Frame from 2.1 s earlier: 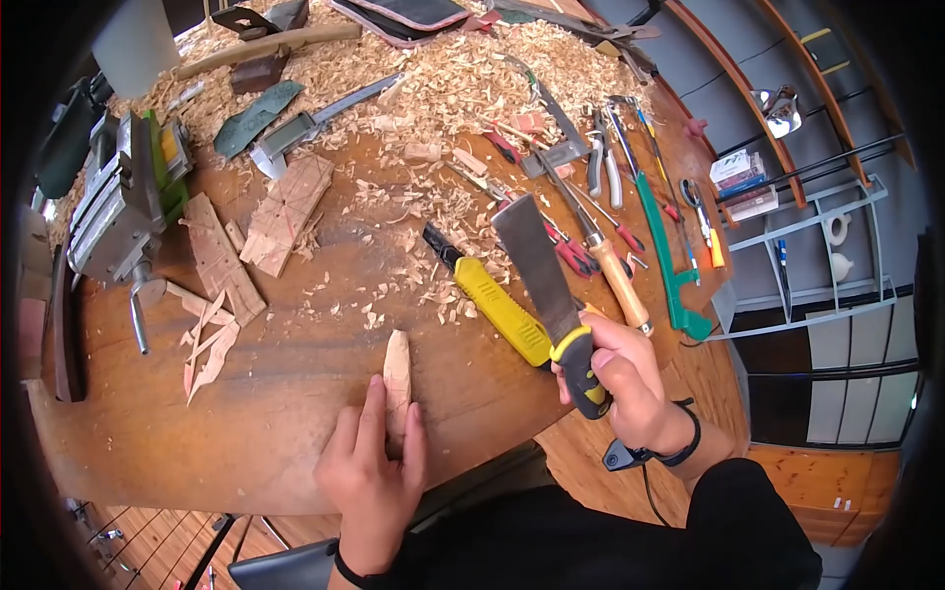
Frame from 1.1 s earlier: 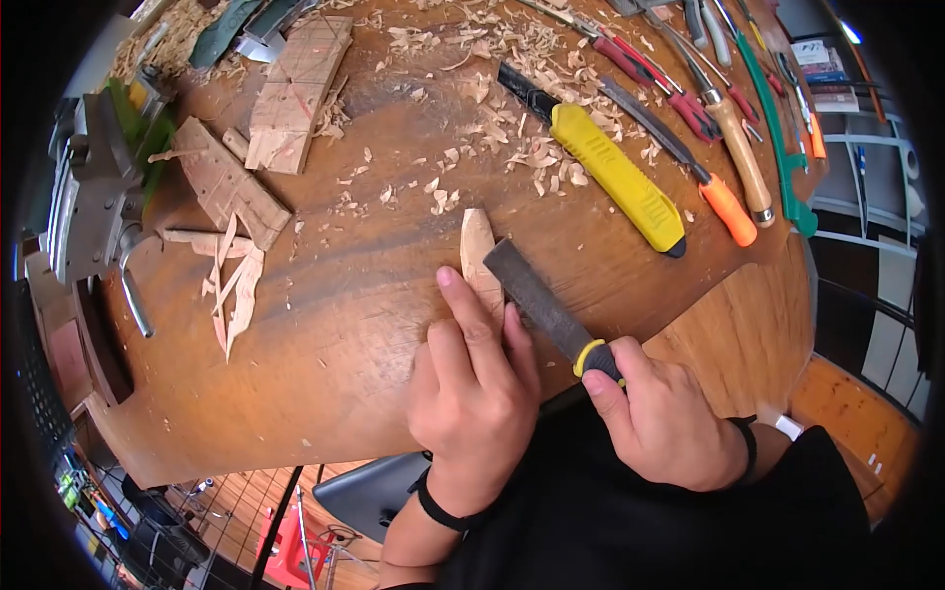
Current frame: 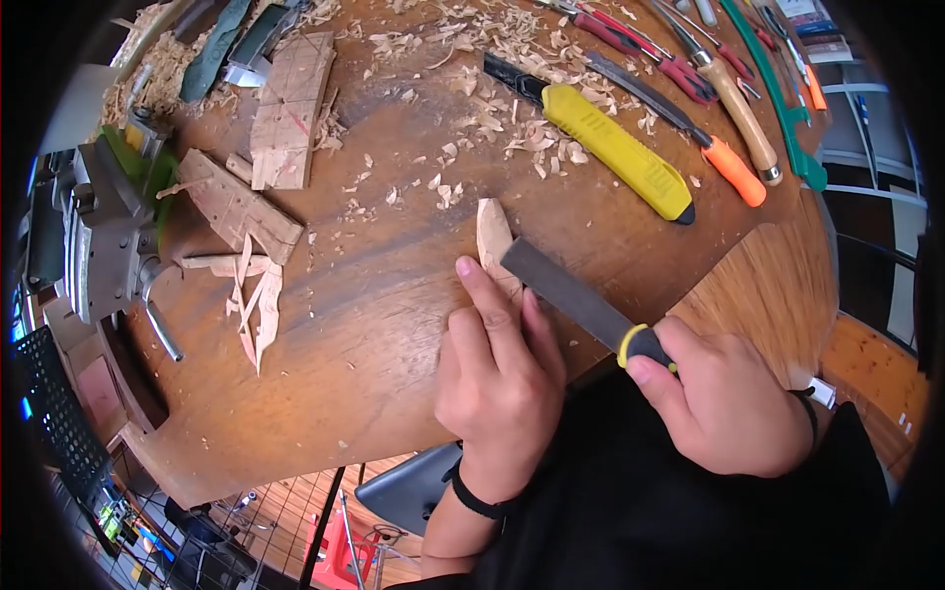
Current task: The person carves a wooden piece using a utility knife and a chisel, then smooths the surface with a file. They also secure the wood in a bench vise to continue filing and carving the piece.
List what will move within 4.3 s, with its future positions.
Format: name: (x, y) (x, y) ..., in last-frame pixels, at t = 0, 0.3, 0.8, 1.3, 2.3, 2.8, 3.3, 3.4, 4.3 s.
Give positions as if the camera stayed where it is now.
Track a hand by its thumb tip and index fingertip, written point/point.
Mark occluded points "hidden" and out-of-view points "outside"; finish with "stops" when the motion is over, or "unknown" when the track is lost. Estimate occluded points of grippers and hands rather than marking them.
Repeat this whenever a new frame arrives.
small tapered wooden piece: (499, 265) (498, 269) (503, 302) (516, 297) (508, 343) (476, 362) (485, 364) stops
flat file with black and yellow handle: (594, 313) (582, 290) (582, 290) (557, 320) (578, 303) (793, 69) (758, 52) (752, 53) (774, 82)
left hand: (519, 298)/(461, 257) (518, 297)/(467, 257) (506, 322)/(483, 300) (522, 337)/(526, 298) (551, 352)/(520, 328) (513, 357)/(507, 356) (513, 349)/(510, 363) (518, 347)/(514, 362) (522, 345)/(515, 352)
right hand: (626, 368)/(660, 359) (611, 340)/(642, 338) (614, 342)/(629, 320) (600, 355)/(639, 306) (618, 349)/(660, 301) (798, 113)/(804, 109) (769, 85)/(780, 89) (765, 84)/(777, 81) (736, 139)/(743, 121)

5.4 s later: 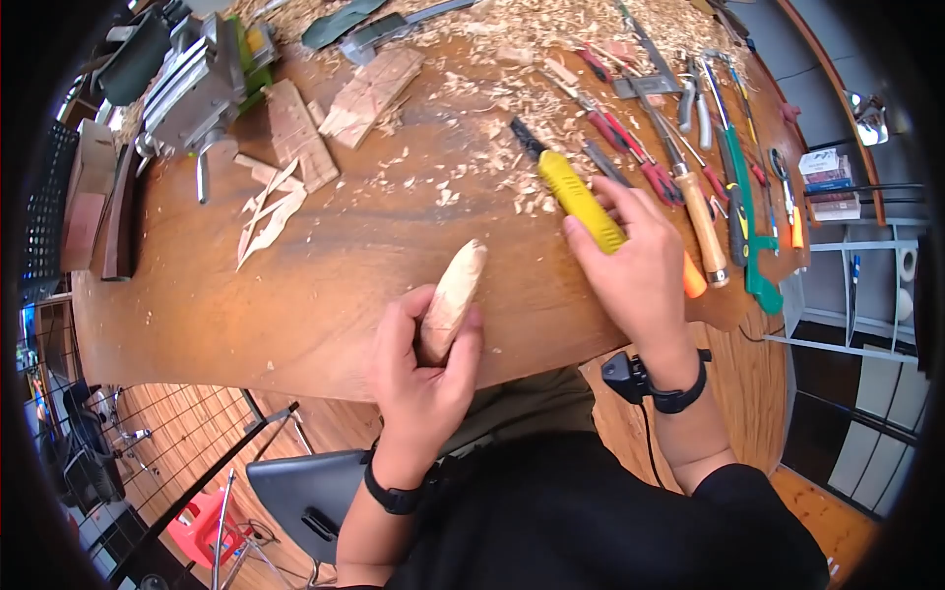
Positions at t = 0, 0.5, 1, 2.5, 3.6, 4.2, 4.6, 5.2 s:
small tapered wooden piece: (450, 301) (444, 287) (436, 277) (438, 277) (426, 283) (432, 293) (437, 283) (427, 292)
yellow utility knife: (570, 190) (513, 294) (508, 311) (491, 313) (495, 299) (495, 303) (494, 313) (494, 272)
left hand: (471, 310)/(443, 297) (473, 298)/(446, 280) (450, 298)/(441, 273) (451, 282)/(448, 324) (449, 278)/(442, 331) (431, 291)/(454, 287) (427, 289)/(453, 291) (422, 295)/(448, 314)
right hand: (576, 225)/(596, 185) (527, 321)/(539, 272) (534, 341)/(534, 292) (521, 341)/(539, 301) (526, 321)/(547, 286) (530, 332)/(546, 304) (526, 340)/(548, 320) (520, 306)/(551, 287)

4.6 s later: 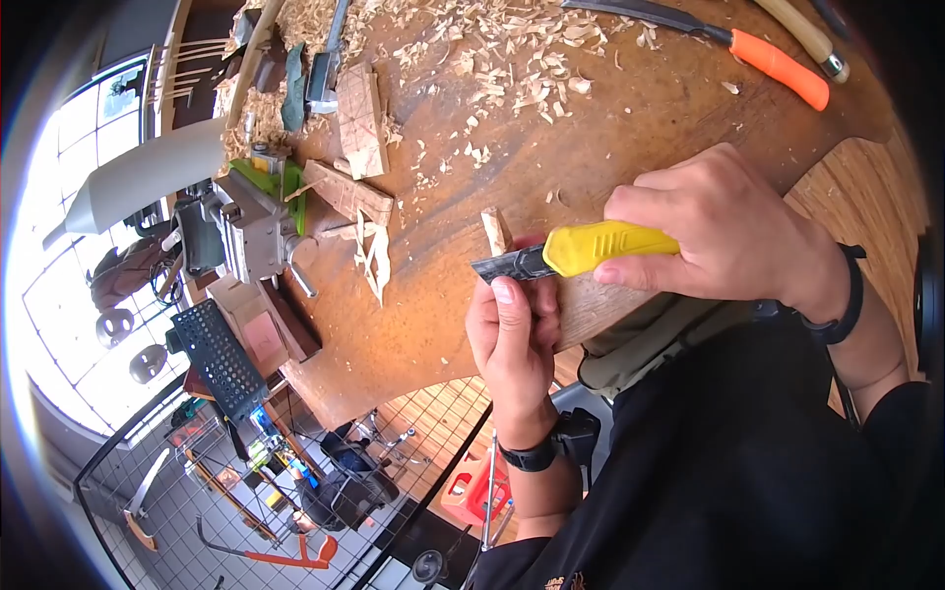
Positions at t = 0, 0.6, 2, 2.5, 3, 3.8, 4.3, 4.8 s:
small tapered wooden piece: (502, 254) (495, 269) (529, 279) (528, 296) (523, 302) (531, 306) (511, 293) (511, 294)
yellow utility knife: (582, 248) (562, 201) (614, 243) (612, 285) (620, 288) (633, 303) (609, 292) (636, 303)
left hand: (484, 273)/(532, 244) (482, 281)/(536, 271) (555, 297)/(509, 296) (533, 424)/(552, 382) (487, 467)/(536, 401) (489, 397)/(513, 401) (448, 396)/(498, 400) (453, 399)/(497, 400)
right hand: (609, 277)/(641, 230) (592, 236)/(625, 189) (609, 278)/(673, 264) (604, 311)/(663, 310) (615, 311)/(669, 309) (611, 334)/(675, 320) (598, 324)/(665, 320) (617, 334)/(684, 336)

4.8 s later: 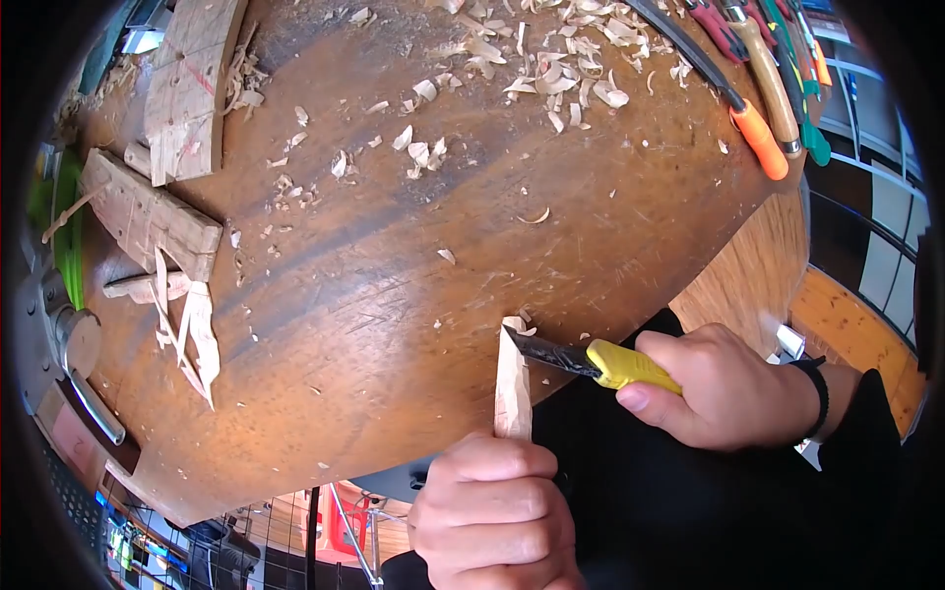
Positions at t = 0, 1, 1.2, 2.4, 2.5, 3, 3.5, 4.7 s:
small tapered wooden piece: (512, 406) (522, 413) (529, 417) (529, 404) (526, 404) (525, 403) (537, 405) (519, 403)
yellow utility knife: (608, 363) (589, 347) (597, 351) (590, 344) (605, 348) (583, 342) (618, 359) (610, 368)
left hand: outside/(561, 550) outside/(549, 539) (611, 552)/(562, 536) (625, 524)/(568, 536) (622, 525)/(566, 535) (620, 526)/(560, 536) (642, 494)/(587, 520) (605, 544)/(550, 538)
right hand: (611, 406)/(662, 386) (603, 387)/(645, 382) (616, 387)/(653, 382) (615, 388)/(661, 369) (625, 393)/(667, 376) (600, 385)/(645, 375) (643, 397)/(686, 373) (622, 414)/(672, 393)

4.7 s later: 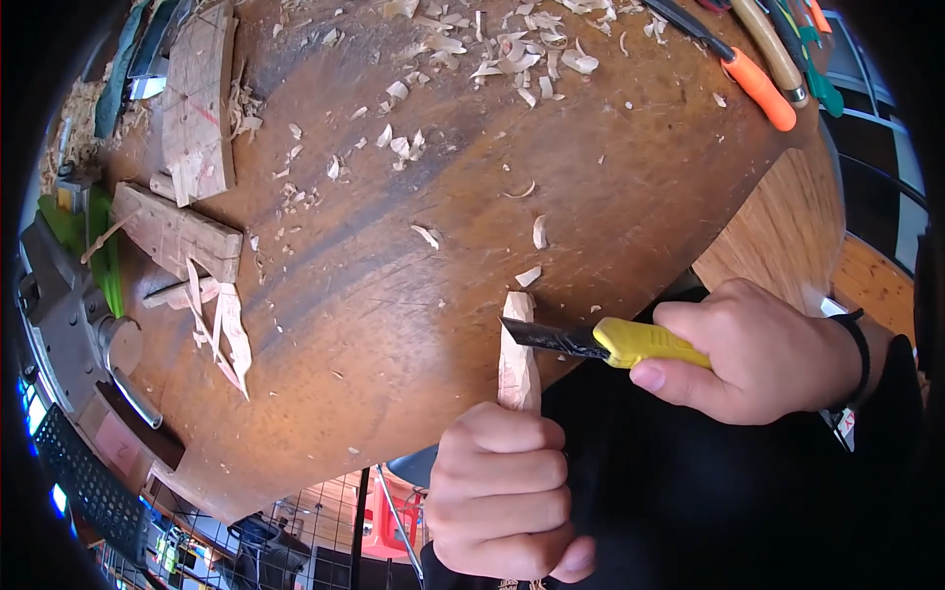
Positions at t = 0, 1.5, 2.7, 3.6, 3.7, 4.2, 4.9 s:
small tapered wooden piece: (518, 376) (525, 384) (501, 381) (505, 380) (506, 381) (478, 367) (466, 372)
yellow utility knife: (620, 341) (580, 331) (584, 343) (572, 337) (565, 331) (624, 301) (695, 187)
left hand: (605, 525)/(553, 517) (522, 558)/(532, 512) (454, 565)/(495, 522) (460, 558)/(495, 520) (465, 560)/(499, 520) (392, 539)/(459, 507) (392, 467)/(391, 449)
right hand: (632, 388)/(691, 366) (601, 374)/(651, 375) (600, 385)/(654, 384) (585, 374)/(632, 375) (577, 371)/(624, 373) (646, 358)/(654, 357) (711, 289)/(676, 274)

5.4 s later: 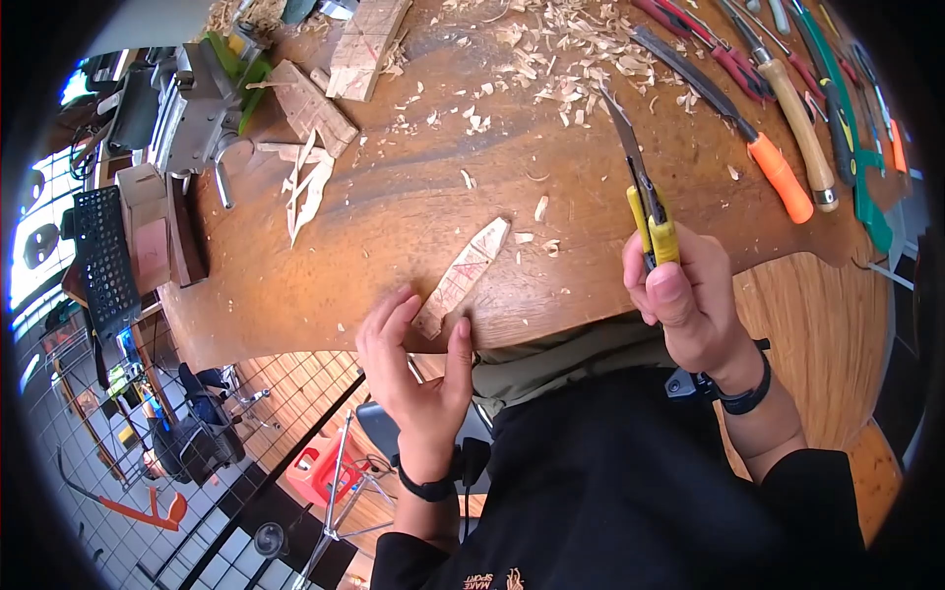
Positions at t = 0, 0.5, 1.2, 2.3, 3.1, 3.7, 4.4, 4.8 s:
small tapered wooden piece: (462, 277) (482, 298) (505, 288) (484, 311) (489, 314) (492, 319) stops
yellow utility knife: (651, 215) (612, 274) (588, 318) (559, 343) (552, 335) (575, 345) (564, 350) (547, 341)
left hand: (452, 318)/(419, 300) (462, 361)/(446, 357) (468, 424)/(487, 392) (351, 392)/(434, 399) (374, 413)/(445, 401) (413, 430)/(460, 412) (467, 452)/(490, 422) (460, 442)/(489, 422)
right hand: (640, 275)/(637, 280) (614, 315)/(631, 319) (593, 349)/(645, 365) (552, 377)/(608, 382) (549, 371)/(602, 376) (572, 379)/(620, 392) (560, 386)/(616, 394) (551, 376)/(602, 387)

